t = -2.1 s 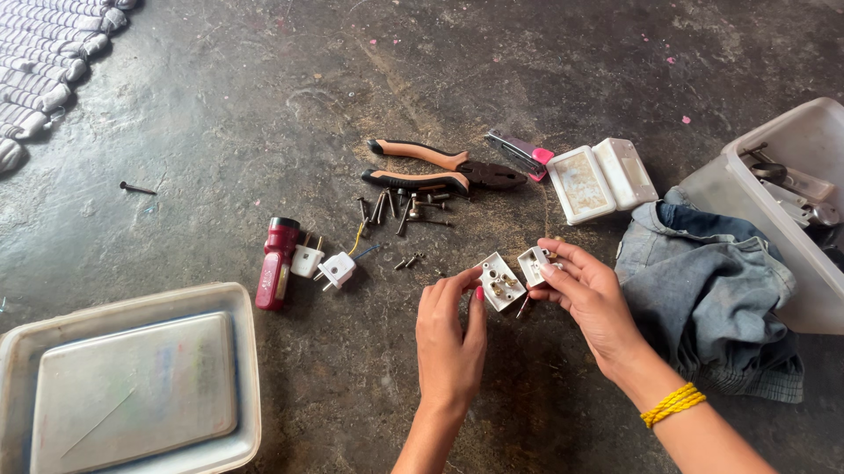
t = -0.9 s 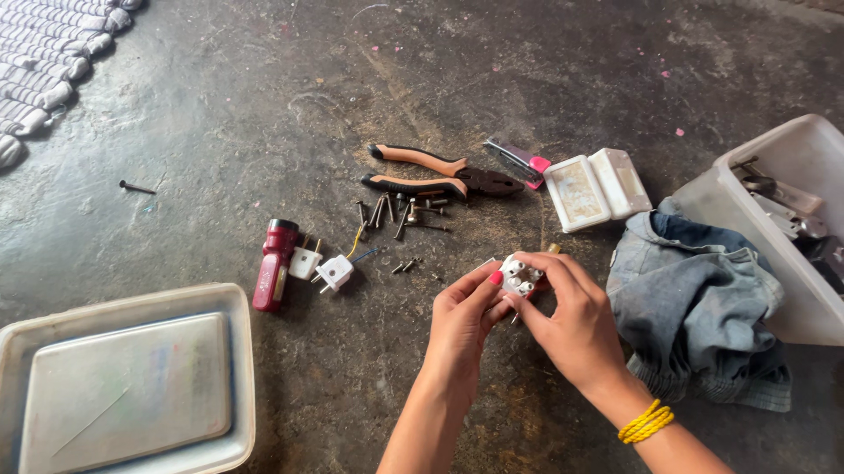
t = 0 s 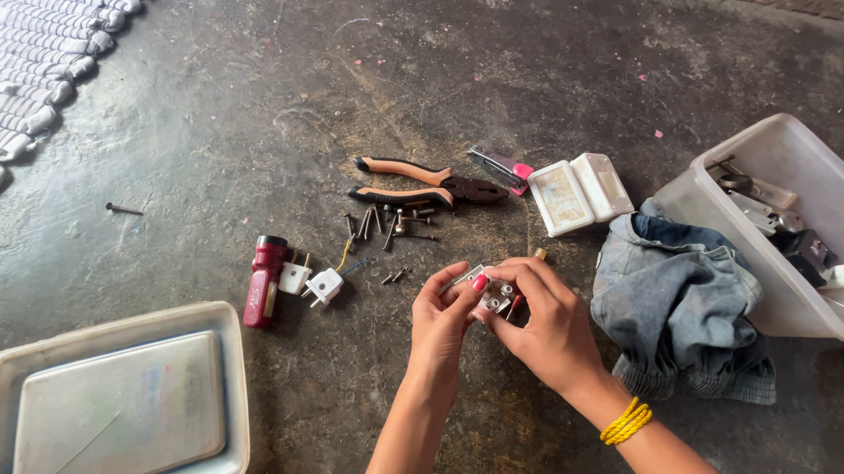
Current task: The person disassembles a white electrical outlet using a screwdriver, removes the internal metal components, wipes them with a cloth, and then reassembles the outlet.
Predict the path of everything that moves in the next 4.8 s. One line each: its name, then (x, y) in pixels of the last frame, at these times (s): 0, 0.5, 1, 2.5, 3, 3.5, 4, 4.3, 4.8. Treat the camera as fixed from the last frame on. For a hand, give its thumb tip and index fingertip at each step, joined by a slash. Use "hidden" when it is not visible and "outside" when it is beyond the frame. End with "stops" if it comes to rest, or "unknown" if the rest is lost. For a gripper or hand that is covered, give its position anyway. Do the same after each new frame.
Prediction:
small white outlet socket body: (496, 296) (494, 288) (496, 292) (517, 272) (512, 269) (504, 276) (505, 276) (503, 279) (498, 281)
left hand: (477, 282)/(467, 266) (468, 279)/(477, 270) (479, 282)/(469, 266) (508, 297)/(501, 266) (516, 307)/(503, 269) (483, 287)/(486, 261) (484, 285)/(484, 261) (487, 274)/(475, 258) (477, 270)/(469, 258)
right hand: (482, 312)/(492, 272) (487, 305)/(499, 270) (484, 311)/(499, 272) (539, 262)/(501, 259) (533, 261)/(501, 260) (525, 262)/(493, 263) stops

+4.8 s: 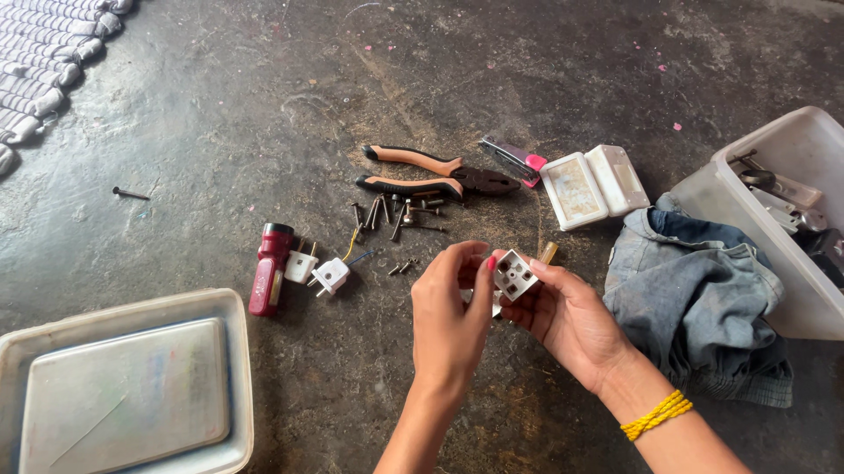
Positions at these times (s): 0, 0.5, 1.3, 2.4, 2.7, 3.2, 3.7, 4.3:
small white outlet socket body: (513, 274) (534, 265) (535, 276) (539, 268) (539, 266) (527, 274) (532, 275) (534, 267)
left hand: (492, 262)/(484, 250) (472, 285)/(452, 248) (487, 328)/(471, 288) (500, 335)/(476, 290) (499, 334)/(477, 289) (500, 333)/(479, 289) (503, 335)/(485, 291) (550, 316)/(527, 262)
right hand: (540, 259)/(508, 262) (558, 259)/(534, 245) (553, 273)/(533, 261) (556, 269)/(540, 255) (559, 267)/(543, 256) (547, 275)/(531, 260) (558, 268)/(536, 263) (555, 260)/(531, 263)

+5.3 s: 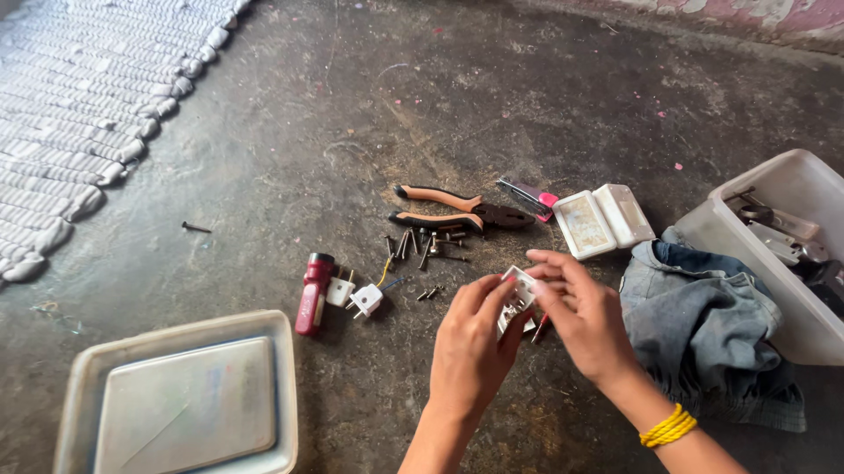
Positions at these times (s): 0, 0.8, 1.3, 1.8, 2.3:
small white outlet socket body: (518, 288) (476, 274) (502, 285) (531, 289) (528, 286)
left hand: (524, 316)/(510, 277) (496, 308)/(464, 252) (493, 287)/(489, 285) (513, 281)/(519, 292) (513, 273)/(518, 284)
right hand: (535, 283)/(527, 261) (478, 277)/(479, 277) (514, 261)/(495, 279) (542, 262)/(523, 271) (546, 271)/(529, 284)

